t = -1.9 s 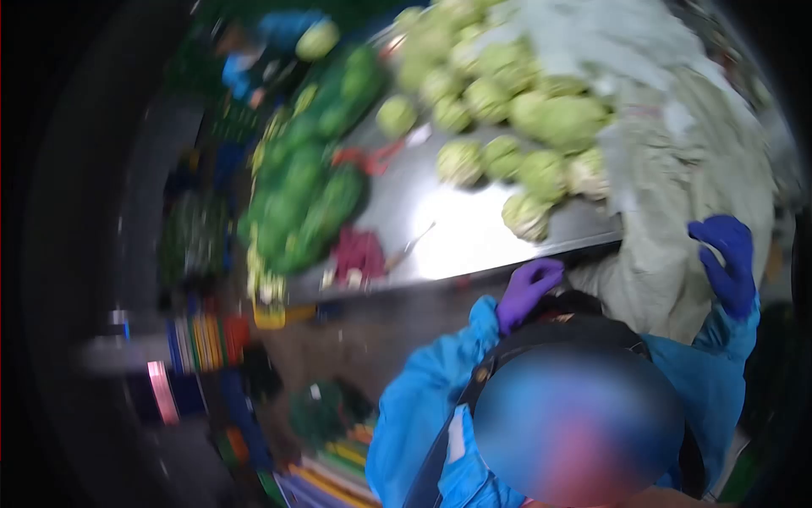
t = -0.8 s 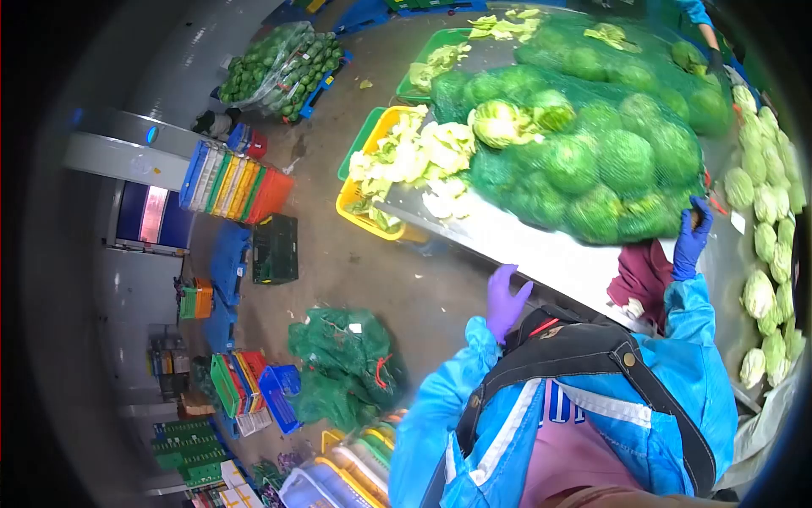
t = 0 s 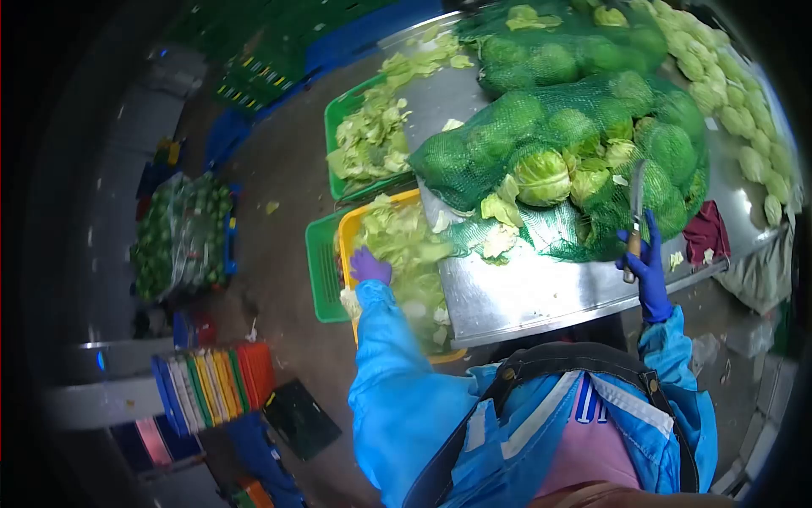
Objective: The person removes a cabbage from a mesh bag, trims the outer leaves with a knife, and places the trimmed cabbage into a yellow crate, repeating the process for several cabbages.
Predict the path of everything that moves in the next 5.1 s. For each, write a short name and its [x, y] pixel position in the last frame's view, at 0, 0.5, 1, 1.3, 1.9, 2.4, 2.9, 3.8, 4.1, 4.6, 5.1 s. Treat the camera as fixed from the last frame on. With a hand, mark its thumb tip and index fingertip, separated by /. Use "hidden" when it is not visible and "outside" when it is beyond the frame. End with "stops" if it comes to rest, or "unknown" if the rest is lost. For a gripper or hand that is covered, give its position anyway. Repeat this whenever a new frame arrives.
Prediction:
wooden-handled knife: [636, 226] [591, 229] [569, 234] [566, 225] [548, 241] [547, 259] [550, 242] [544, 231] [560, 230] [541, 234] [547, 238]
large pale green cabbage: [540, 177] [542, 174] [534, 205] [529, 236] [513, 244] [515, 240] [521, 230] [507, 236] [509, 246] [513, 245] [523, 253]
left hand: [394, 259]/[368, 245] [542, 164]/[512, 146] [529, 232]/[505, 198] [523, 239]/[503, 210] [515, 256]/[490, 213] [518, 244]/[497, 208] [527, 228]/[509, 204] [504, 251]/[482, 217] [497, 243]/[497, 227] [506, 240]/[505, 227] [524, 254]/[497, 214]
right hand: [629, 252]/[644, 214] [576, 214]/[575, 202] [561, 225]/[558, 222] [550, 233]/[552, 212] [549, 252]/[552, 241] [544, 270]/[550, 259] [545, 258]/[548, 244] [540, 240]/[538, 230] [557, 234]/[556, 233] [542, 250]/[546, 228] [549, 244]/[549, 227]

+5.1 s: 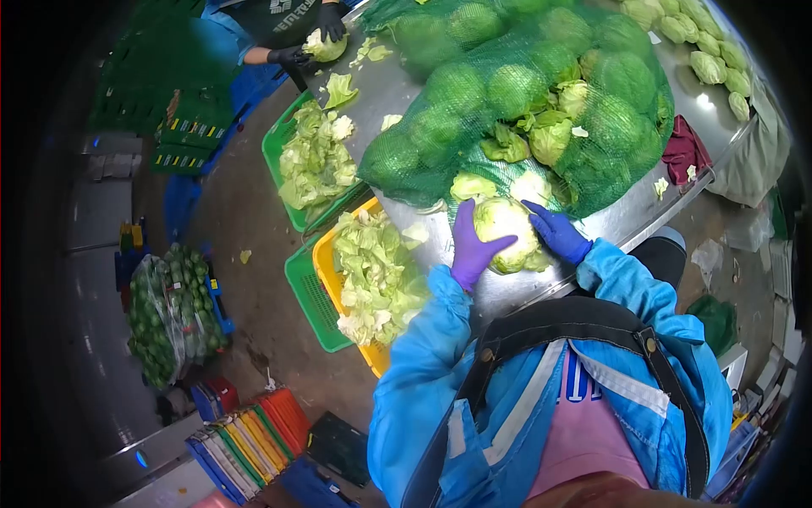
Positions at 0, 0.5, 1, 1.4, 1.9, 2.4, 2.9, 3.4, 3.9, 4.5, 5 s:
wooden-handled knife: [527, 213] [519, 220] [523, 206] [541, 194] [526, 198] [499, 192] [505, 211] [511, 191] [544, 193] [513, 190] [507, 199]
large pale green cabbage: [506, 234] [503, 229] [507, 225] [505, 238] [498, 231] [478, 224] [488, 218] [491, 215] [476, 218] [487, 215] [484, 209]
left hand: [508, 237]/[467, 202] [512, 232]/[478, 197] [514, 229]/[476, 195] [502, 256]/[479, 199] [508, 240]/[455, 207] [493, 244]/[452, 219] [497, 232]/[459, 196] [502, 235]/[466, 197] [488, 236]/[442, 212] [511, 240]/[452, 194] [504, 233]/[450, 188]
right hand: [531, 218]/[525, 199] [528, 230]/[526, 197] [531, 211]/[525, 191] [541, 202]/[540, 195] [530, 202]/[528, 180] [506, 198]/[498, 201] [515, 220]/[512, 185] [514, 194]/[512, 176] [538, 203]/[539, 206] [503, 217]/[506, 177] [505, 206]/[502, 182]

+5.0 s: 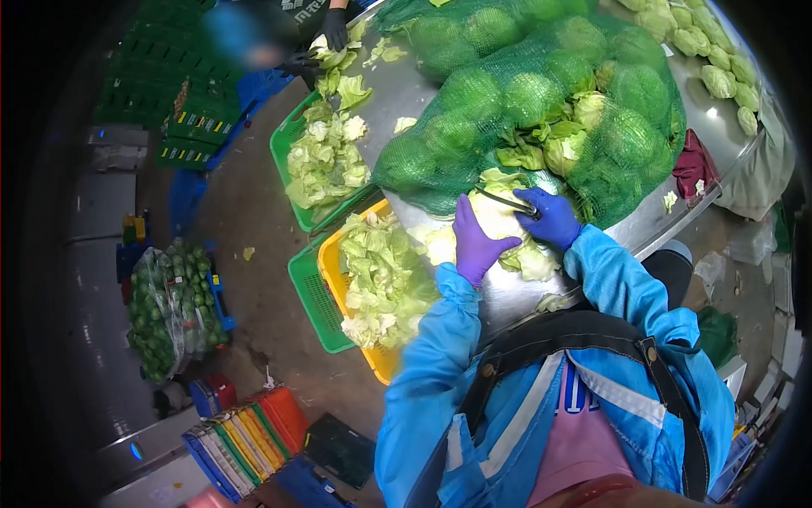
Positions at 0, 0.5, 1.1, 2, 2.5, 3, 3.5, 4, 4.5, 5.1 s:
wooden-handled knife: [521, 208] [562, 194] [528, 222] [523, 193] [547, 171] [553, 213] [532, 203] [534, 217] [521, 222] [519, 214]
large pale green cabbage: [497, 217] [505, 222] [507, 219] [509, 226] [505, 240] [494, 229] [501, 229] [492, 224] [483, 222] [499, 244]
left hand: [517, 242]/[464, 194] [520, 252]/[478, 196] [532, 242]/[480, 194] [529, 252]/[482, 206] [518, 273]/[477, 224] [501, 257]/[461, 206] [526, 256]/[470, 211] [515, 249]/[459, 204] [493, 247]/[460, 198] [515, 272]/[474, 232]
right hand: [519, 216]/[517, 192] [557, 202]/[562, 183] [536, 234]/[538, 201] [530, 206]/[521, 189] [532, 204]/[538, 177] [546, 240]/[541, 214] [515, 231]/[524, 205] [514, 238]/[526, 216] [518, 249]/[518, 221] [511, 243]/[517, 209]

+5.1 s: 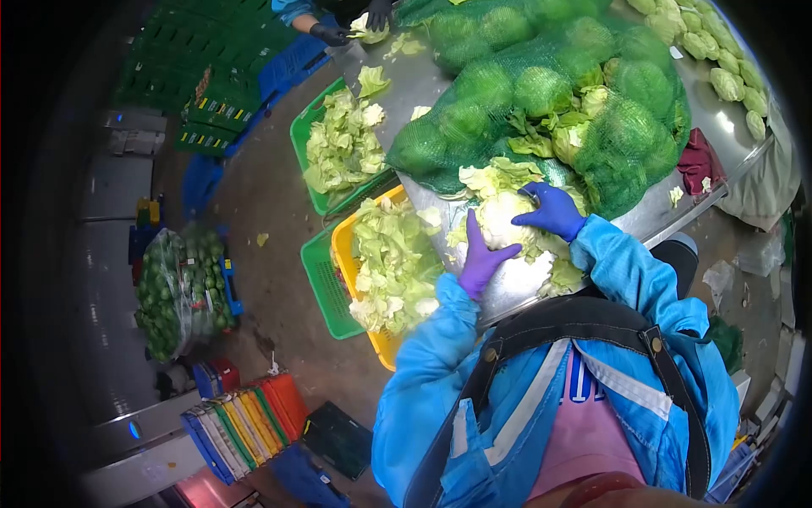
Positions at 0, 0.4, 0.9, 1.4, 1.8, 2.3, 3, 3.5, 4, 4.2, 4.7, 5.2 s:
wooden-handled knife: [525, 194] [558, 186] [531, 200] [525, 196] [532, 173] [513, 203] [524, 196] [520, 203] [552, 174] [559, 172] [514, 206] [552, 178]
large pale green cabbage: [505, 221] [501, 217] [510, 224] [495, 220] [488, 239] [499, 232] [467, 264] [490, 207] [493, 213] [483, 206] [486, 193] [487, 191]
left hand: [519, 247]/[482, 210] [518, 236]/[478, 196] [528, 248]/[486, 199] [520, 221]/[465, 210] [506, 252]/[459, 224] [522, 251]/[468, 226] [453, 262]/[462, 238] [447, 222]/[484, 194] [454, 219]/[494, 195] [456, 213]/[499, 193] [447, 216]/[485, 180] [459, 214]/[489, 182]
right hand: [516, 221]/[524, 190] [550, 193]/[553, 183] [527, 218]/[530, 192] [529, 216]/[537, 200] [528, 195]/[533, 171] [509, 212]/[514, 198] [526, 209]/[530, 198] [512, 241]/[517, 174] [534, 215]/[526, 180] [549, 210]/[537, 190] [508, 235]/[517, 175] [535, 218]/[531, 201]

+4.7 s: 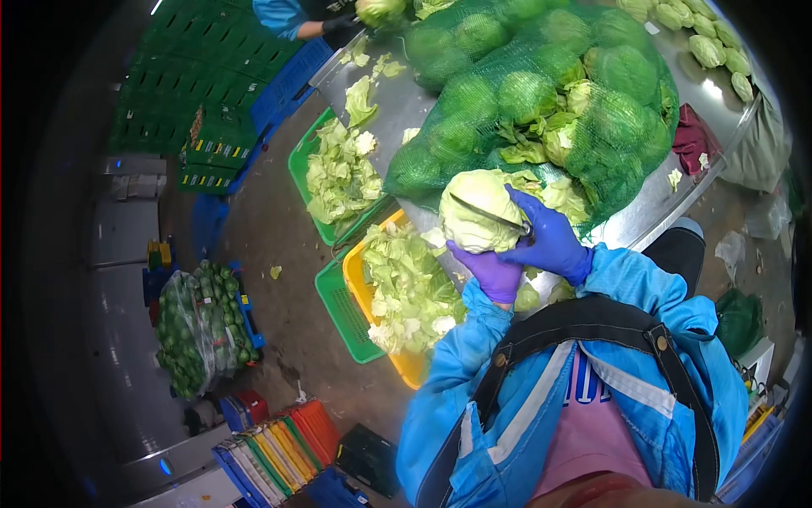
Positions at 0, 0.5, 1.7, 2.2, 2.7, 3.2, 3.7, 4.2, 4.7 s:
wooden-handled knife: [509, 224] [545, 189] [692, 165] [698, 137] [552, 179] [612, 164] [598, 165] [554, 203] [508, 217]
large pale green cabbage: [482, 212] [483, 210] [658, 154] [697, 103] [651, 19] [651, 19] [651, 19] hidden hidden
small green cabbage: hidden hidden hidden [564, 137] [564, 137] [526, 157] [484, 154] [531, 223] [499, 243]
pile of pale cabbage trimmings: [543, 216] [543, 216] [543, 216] [528, 217] [480, 297] hidden hidden hidden hidden
left hand: [446, 241]/[479, 200] [458, 236]/[483, 201] [637, 182]/[641, 152] [569, 223]/[543, 173] [464, 294]/[454, 282] [533, 186]/[530, 157] [483, 164]/[472, 154] [544, 266]/[516, 242] [535, 273]/[511, 237]
right hand: [507, 254]/[508, 192] [532, 231]/[527, 214] [679, 172]/[663, 154] [721, 125]/[706, 114] [559, 192]/[552, 174] [612, 186]/[611, 157] [590, 186]/[588, 162] [543, 225]/[544, 198] [514, 250]/[506, 207]

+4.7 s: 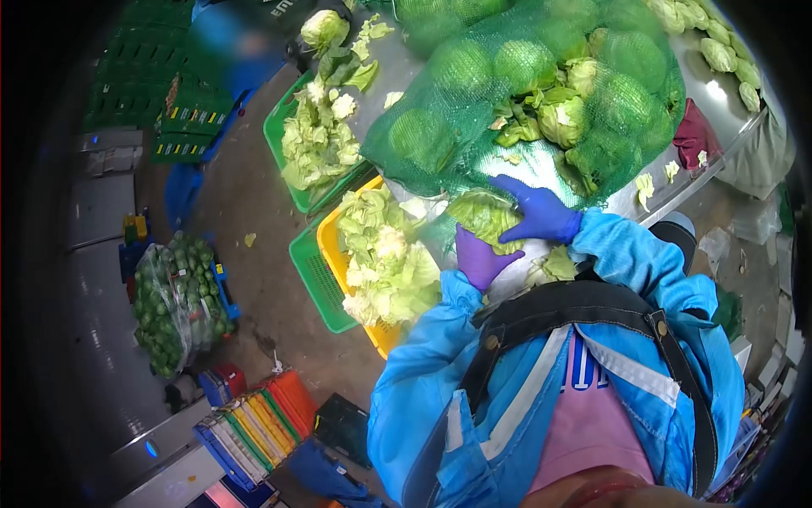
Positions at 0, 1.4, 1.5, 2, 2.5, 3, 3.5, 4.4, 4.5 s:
wooden-handled knife: [499, 192] [507, 244] [510, 242] [514, 226] [502, 211] [510, 172] [482, 224] [506, 179] [516, 169]
small green cabbage: [487, 220] [487, 250] [489, 249] [496, 250] [463, 259] [460, 240] [469, 229] [466, 240] [467, 253]
left hand: [522, 253]/[499, 213] [504, 263]/[464, 235] [505, 263]/[463, 234] [516, 269]/[470, 240] [481, 272]/[442, 261] [470, 268]/[433, 228] [489, 241]/[442, 216] [477, 260]/[438, 219] [469, 275]/[453, 225]
right hand: [503, 228]/[497, 181] [525, 259]/[526, 250] [527, 256]/[527, 247] [528, 242]/[526, 227] [505, 221]/[492, 198] [503, 200]/[507, 164] [496, 232]/[483, 204] [506, 185]/[501, 171] [515, 177]/[510, 154]

